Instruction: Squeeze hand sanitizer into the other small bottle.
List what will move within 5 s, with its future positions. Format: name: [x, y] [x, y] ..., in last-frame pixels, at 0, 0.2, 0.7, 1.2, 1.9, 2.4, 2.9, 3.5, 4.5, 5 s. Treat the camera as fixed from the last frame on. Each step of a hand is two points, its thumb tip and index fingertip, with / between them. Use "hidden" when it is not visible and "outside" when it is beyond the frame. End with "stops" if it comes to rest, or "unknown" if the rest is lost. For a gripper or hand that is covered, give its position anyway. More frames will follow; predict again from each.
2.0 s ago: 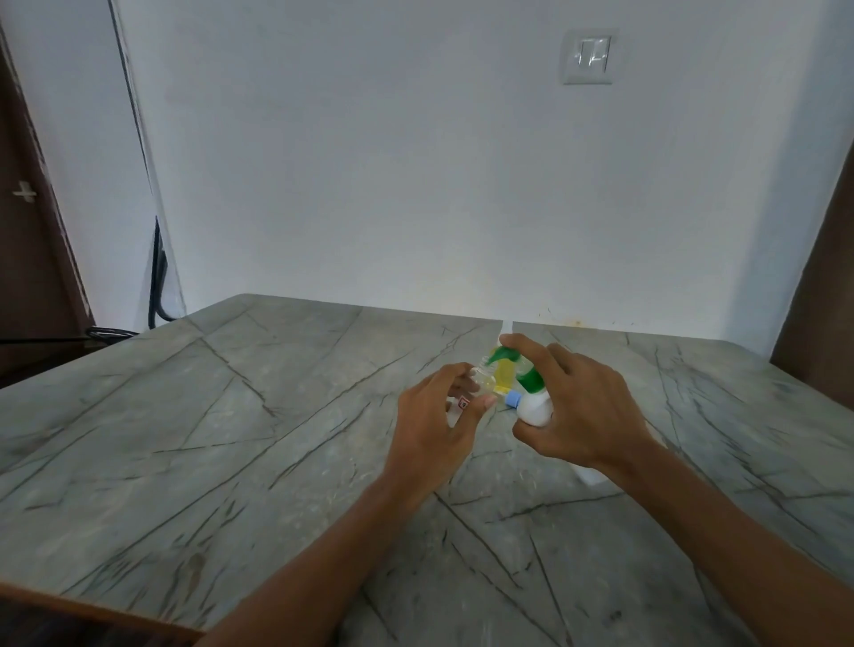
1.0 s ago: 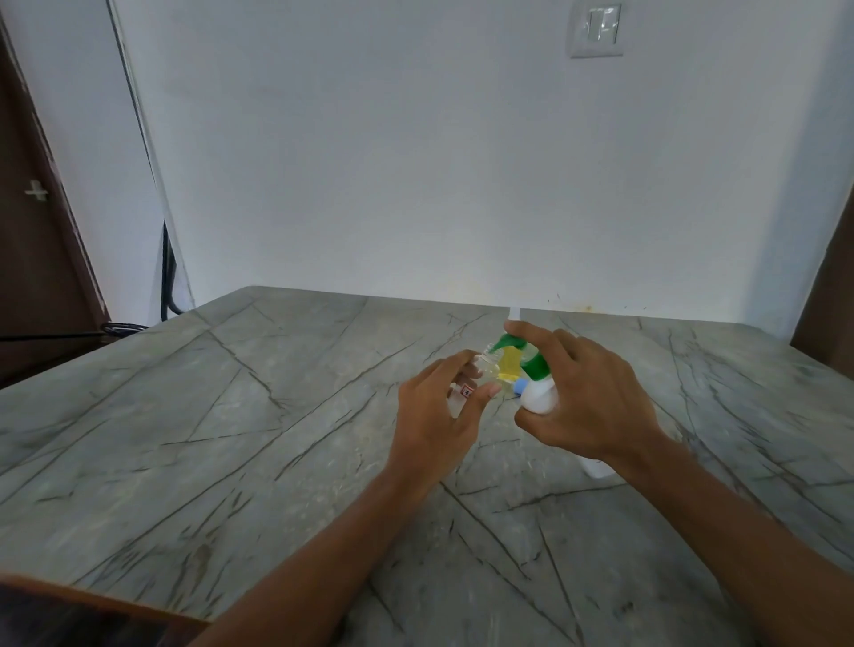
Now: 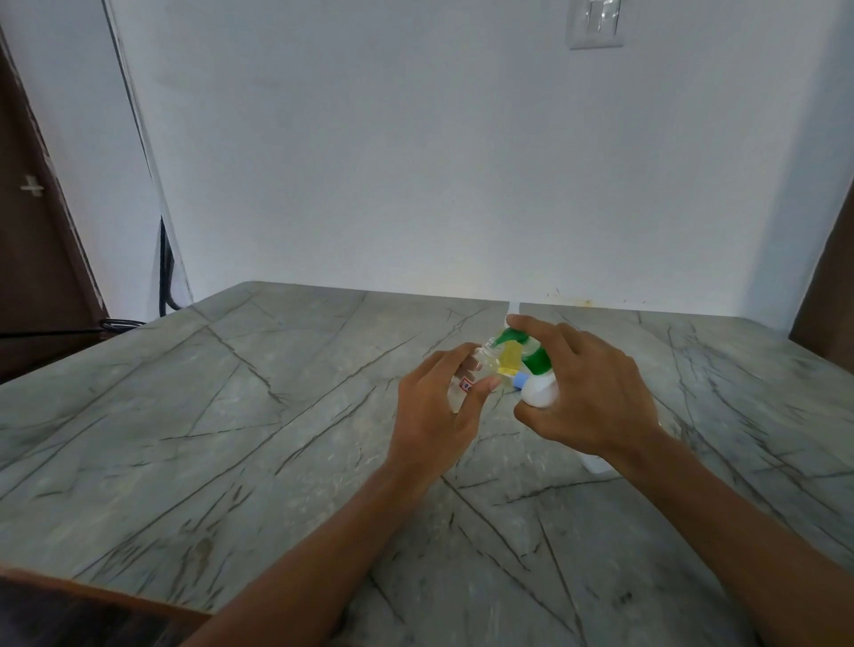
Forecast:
left hand: [497, 372]/[478, 344] [500, 376]/[482, 345] [499, 371]/[479, 339] [503, 376]/[483, 343] [501, 375]/[479, 340] [508, 382]/[487, 349] [502, 375]/[480, 341] [508, 381]/[486, 347] [509, 388]/[487, 348] [503, 378]/[478, 339]
right hand: [511, 409]/[513, 319] [511, 409]/[518, 325] [513, 413]/[516, 315] [512, 410]/[520, 326] [511, 412]/[516, 318] [514, 413]/[522, 331] [516, 414]/[516, 319] [519, 412]/[523, 326] [520, 414]/[526, 334] [521, 413]/[521, 320]

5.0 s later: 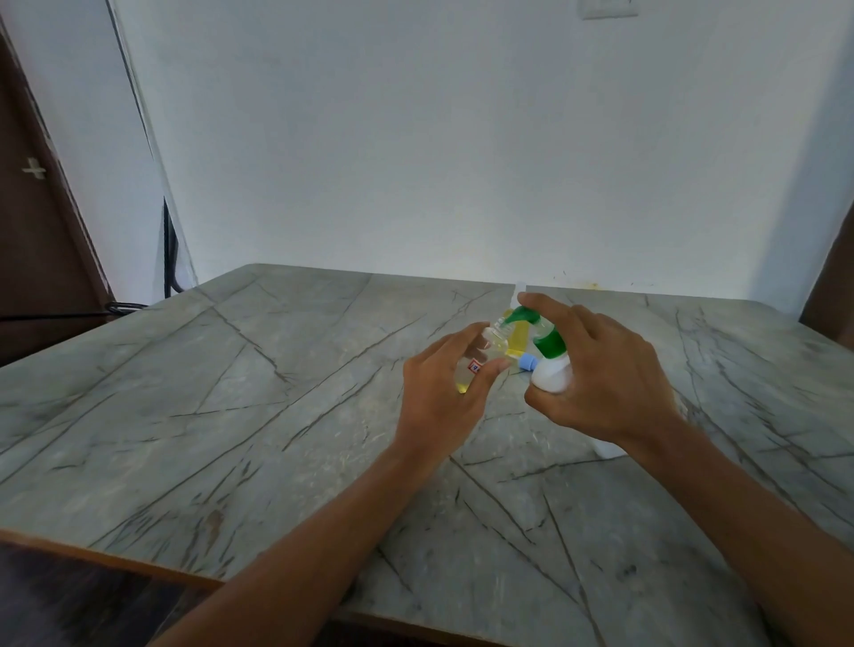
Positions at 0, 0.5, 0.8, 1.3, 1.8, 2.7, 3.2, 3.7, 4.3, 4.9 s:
right hand: [527, 391]/[528, 298] [528, 390]/[535, 310] [526, 390]/[528, 292] [526, 392]/[529, 302] [527, 391]/[531, 298] [527, 391]/[534, 310] [523, 391]/[529, 298] [524, 394]/[532, 315] [524, 393]/[528, 302] [526, 391]/[531, 309]

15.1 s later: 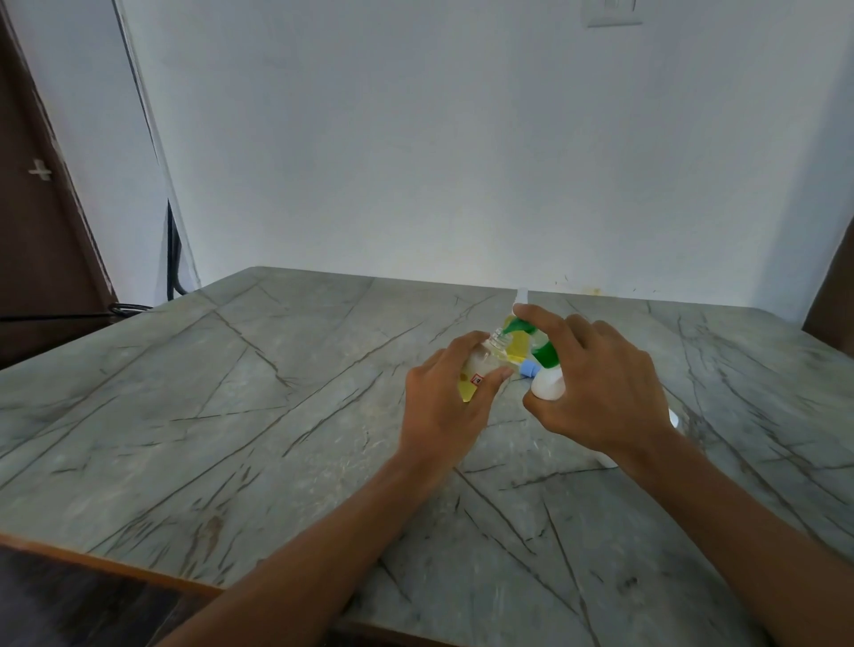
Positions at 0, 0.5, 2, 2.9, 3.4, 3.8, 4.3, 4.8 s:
right hand: [523, 398]/[527, 306] [526, 399]/[532, 321] [522, 399]/[532, 323] [520, 399]/[530, 314] [523, 396]/[533, 318] [524, 401]/[524, 303] [525, 405]/[526, 311] [526, 404]/[528, 316]

